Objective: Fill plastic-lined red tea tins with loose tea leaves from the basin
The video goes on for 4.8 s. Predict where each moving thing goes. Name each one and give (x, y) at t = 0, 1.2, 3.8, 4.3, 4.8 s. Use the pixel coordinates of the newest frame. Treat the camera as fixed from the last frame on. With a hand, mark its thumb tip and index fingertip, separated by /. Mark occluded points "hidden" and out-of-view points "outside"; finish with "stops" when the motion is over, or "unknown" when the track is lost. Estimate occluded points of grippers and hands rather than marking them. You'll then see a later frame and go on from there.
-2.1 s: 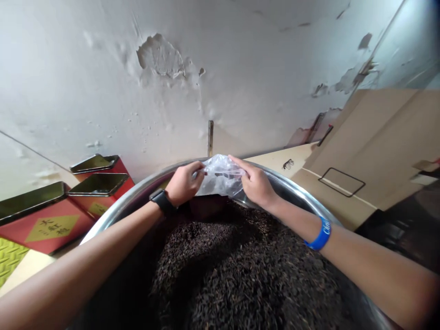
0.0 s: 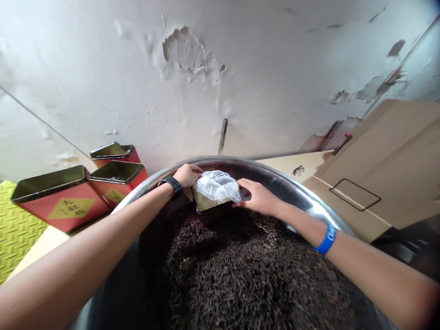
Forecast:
clear plastic liner bag: (218, 186) (224, 183) (223, 187) (223, 190) (224, 193)
left hand: (202, 175)/(205, 175) (213, 191)/(218, 185) (204, 185)/(202, 191) (198, 180)/(199, 179) (198, 175)/(199, 174)
right hand: (235, 205)/(235, 193) (240, 189)/(243, 187) (234, 170)/(227, 173) unknown

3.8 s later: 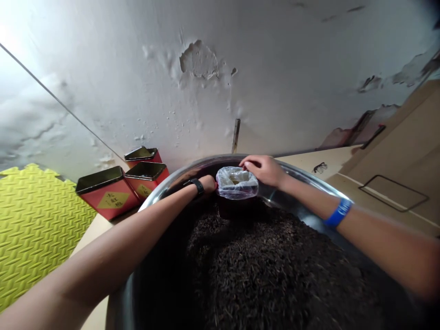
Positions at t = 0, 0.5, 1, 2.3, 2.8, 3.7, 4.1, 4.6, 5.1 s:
red tea tin: (236, 199) (233, 200) (235, 202) (237, 204) (237, 204) (241, 199) (236, 201) (238, 207) (244, 209)
clear plastic liner bag: (236, 182) (237, 184) (237, 186) (237, 186) (237, 186) (240, 185) (237, 189) (239, 193) (243, 197)
left hand: (219, 181)/(217, 186) (213, 176)/(213, 176) (213, 172)/(214, 171) (213, 166)/(224, 158) (228, 171)/(243, 161) (228, 182)/(233, 171) (223, 184)/(231, 174) (224, 184)/(233, 177) (230, 184)/(234, 178)

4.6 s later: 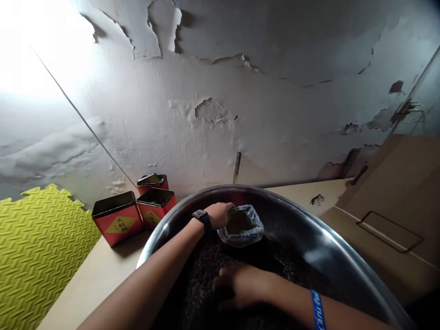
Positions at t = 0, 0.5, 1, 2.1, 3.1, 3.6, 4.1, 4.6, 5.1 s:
red tea tin: (241, 240) (246, 242) (244, 248) (244, 250) (247, 247) (247, 248) (243, 249) stops
clear plastic liner bag: (241, 225) (245, 230) (243, 238) (243, 239) (246, 234) (246, 235) (241, 243) stops
handful of dark tea leaves: hidden hidden hidden hidden hidden (244, 324) (244, 235) stops
left hand: (228, 215)/(236, 209) (234, 216)/(237, 210) (237, 220)/(244, 216) (238, 221)/(243, 218) (238, 220)/(241, 217) (238, 220)/(240, 219) (237, 221)/(241, 221) (241, 236)/(250, 222) (243, 240)/(245, 224)
right hand: (222, 315)/(214, 293) (229, 310)/(226, 289) (239, 242)/(235, 232) (238, 239)/(240, 231) outside/(224, 307) outside/(231, 317) (241, 244)/(236, 225) stops

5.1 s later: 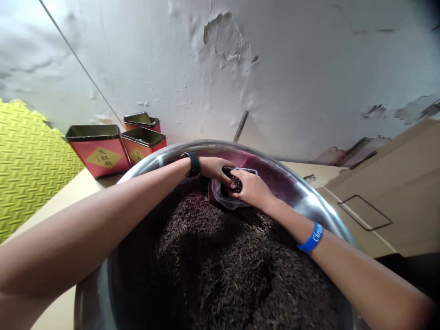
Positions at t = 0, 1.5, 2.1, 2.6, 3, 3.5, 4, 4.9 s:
clear plastic liner bag: (230, 191) (230, 191) (232, 186) (233, 189) (231, 187) (229, 187) (234, 180) (234, 181)
left hand: (232, 187)/(237, 176) (231, 183)/(238, 176) (227, 167)/(229, 167) (231, 171)/(231, 171) (230, 171)/(231, 171) (230, 171)/(230, 171) (225, 166)/(224, 167) (227, 168)/(225, 169)
right hand: (229, 192)/(227, 176) (234, 187)/(228, 177) (232, 181)/(229, 180) (236, 177)/(229, 175) (236, 173)/(235, 179) (230, 181)/(232, 175) (248, 236)/(245, 236) (244, 227)/(241, 234)

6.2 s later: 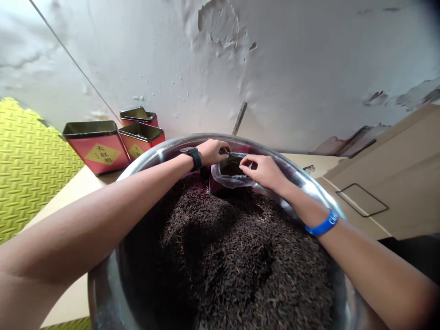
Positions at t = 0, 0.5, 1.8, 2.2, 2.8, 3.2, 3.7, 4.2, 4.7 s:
clear plastic liner bag: (233, 171) (234, 176) (234, 178) stops
left hand: (228, 157)/(232, 152) (235, 162)/(238, 162) (233, 169)/(236, 166) (232, 168)/(236, 167) (233, 170)/(237, 171) (234, 168)/(236, 170) (236, 168)/(239, 169) stops

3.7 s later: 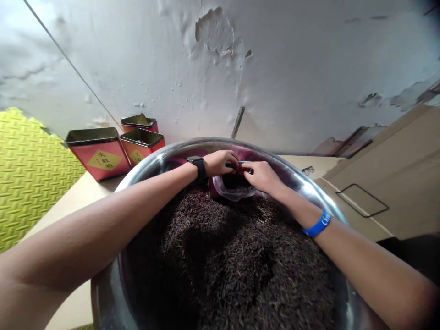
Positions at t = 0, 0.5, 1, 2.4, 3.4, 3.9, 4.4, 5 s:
red tea tin: (230, 191) (230, 191) (230, 191) (230, 191) (229, 192) (229, 193) (226, 182) (226, 181)
clear plastic liner bag: (234, 183) (236, 185) (235, 182) (237, 185) (239, 186) (239, 188) (231, 168) (231, 168)
left hand: (235, 172)/(238, 172) (235, 170)/(238, 173) (236, 170)/(239, 170) (239, 167)/(241, 170) (239, 167)/(242, 168) (240, 173)/(241, 173) (217, 158)/(225, 160) (217, 159)/(225, 162)
right hand: (245, 172)/(235, 169) (244, 168)/(237, 166) (242, 171)/(237, 171) (245, 171)/(237, 169) (246, 169)/(239, 169) (246, 169)/(237, 170) (217, 224)/(209, 213) (208, 241)/(205, 226)

